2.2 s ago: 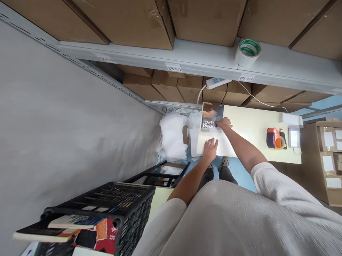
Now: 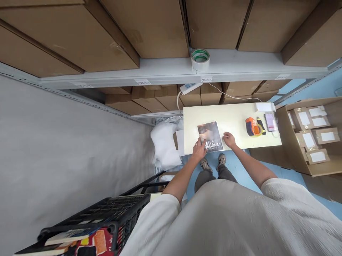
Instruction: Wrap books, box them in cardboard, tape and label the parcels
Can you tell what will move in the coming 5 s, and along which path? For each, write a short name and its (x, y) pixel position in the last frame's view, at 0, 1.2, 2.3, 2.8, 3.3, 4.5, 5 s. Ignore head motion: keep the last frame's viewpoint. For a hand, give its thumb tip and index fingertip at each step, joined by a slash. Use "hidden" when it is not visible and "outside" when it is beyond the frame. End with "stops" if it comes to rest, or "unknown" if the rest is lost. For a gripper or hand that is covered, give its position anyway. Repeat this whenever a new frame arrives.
dark-covered book: (210, 137) (210, 137) (207, 138) (191, 140) (191, 141) (194, 122) (192, 120)
white foam wrapping sheet: (221, 141) (213, 133) (208, 133) (192, 140) (191, 141) (195, 122) (193, 119)
left hand: (205, 150)/(205, 140) (203, 148)/(204, 138) (214, 141)/(208, 141) (187, 145)/(186, 143) (183, 147)/(178, 143) (189, 128)/(184, 124) (189, 128)/(184, 121)
right hand: (224, 136)/(224, 134) (211, 140)/(209, 135) (215, 128)/(214, 136) (202, 141)/(202, 140) (202, 143)/(202, 141) (203, 126)/(204, 126) (201, 123)/(202, 124)

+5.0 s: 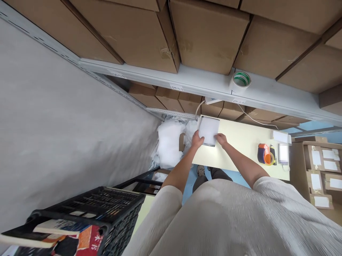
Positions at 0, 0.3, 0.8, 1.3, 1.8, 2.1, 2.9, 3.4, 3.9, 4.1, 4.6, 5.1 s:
left hand: (202, 138)/(199, 129) (201, 141)/(200, 133) (205, 157)/(205, 148) (211, 175)/(209, 166) (214, 198)/(211, 190) (215, 201)/(213, 193) outside outside outside outside outside outside
right hand: (215, 136)/(215, 137) (219, 139)/(219, 138) (225, 154)/(223, 152) (224, 164)/(221, 163) (228, 178)/(225, 176) (238, 178)/(236, 176) (179, 242)/(179, 237) outside outside outside outside outside

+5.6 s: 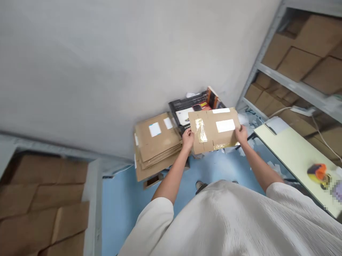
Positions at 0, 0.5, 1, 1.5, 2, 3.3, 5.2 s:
small cardboard box with white labels: (215, 129) (272, 141) (285, 143) (283, 139) (283, 139) (316, 132) (306, 136)
left hand: (194, 132)/(195, 129) (255, 134)/(254, 131) (267, 132)/(268, 128) (268, 130)/(269, 127) (271, 129)/(271, 125) (303, 118)/(301, 121) (297, 130)/(299, 126)
right hand: (237, 128)/(239, 125) (295, 151)/(296, 151) (299, 159)/(299, 161) (294, 157)/(293, 158) (296, 152)/(296, 153) (331, 150)/(326, 150) unknown

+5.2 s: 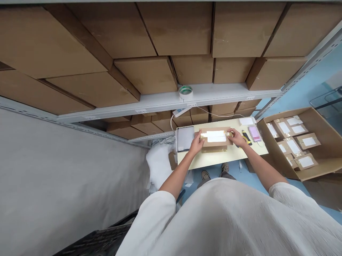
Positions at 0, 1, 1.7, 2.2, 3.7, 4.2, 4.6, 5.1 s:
orange and blue tape dispenser: (240, 139) (240, 139) (236, 137) (240, 132) (229, 132) (227, 132) (221, 132) (222, 130)
left hand: (205, 139)/(202, 129) (216, 144)/(216, 137) (215, 143)/(215, 137) (215, 144)/(215, 137) (213, 132)/(213, 130) (219, 131)/(215, 126) (211, 133)/(206, 129) (196, 136)/(190, 135)

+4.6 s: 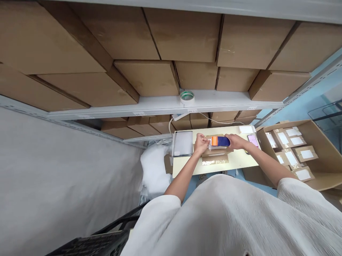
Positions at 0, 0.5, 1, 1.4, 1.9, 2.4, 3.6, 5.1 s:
orange and blue tape dispenser: (220, 142) (219, 140) (217, 140) (217, 140) (217, 140) (221, 141) (250, 137) (242, 144)
left hand: (210, 142)/(205, 137) (194, 144)/(188, 141) (200, 146)/(196, 143) (200, 146)/(197, 142) (200, 146)/(201, 139) (208, 149)/(206, 137) stops
right hand: (228, 149)/(225, 141) (230, 144)/(227, 139) (229, 144)/(226, 138) (228, 144)/(226, 138) (227, 144)/(225, 138) (231, 145)/(227, 139) (255, 142)/(249, 138) (239, 147)/(240, 149)

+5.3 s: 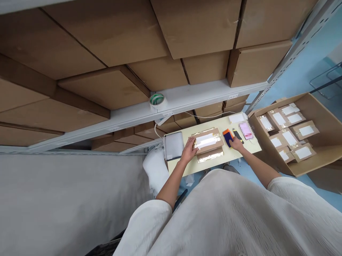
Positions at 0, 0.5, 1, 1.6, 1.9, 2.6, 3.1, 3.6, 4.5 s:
small cardboard box with white labels: (208, 144) (208, 144) (208, 145) (206, 143) (207, 143) (206, 140) (204, 138) (201, 137) (205, 141)
orange and blue tape dispenser: (228, 138) (230, 137) (227, 140) (220, 145) stops
left hand: (198, 148)/(196, 138) (198, 148)/(196, 138) (198, 148)/(196, 138) (196, 140)/(189, 135) (190, 138)/(188, 133) (192, 144)/(190, 143) unknown
right hand: (230, 140)/(232, 141) (230, 141)/(232, 139) (227, 142)/(230, 141) (215, 134)/(223, 128) (220, 131)/(219, 134) (222, 139)/(221, 140) unknown

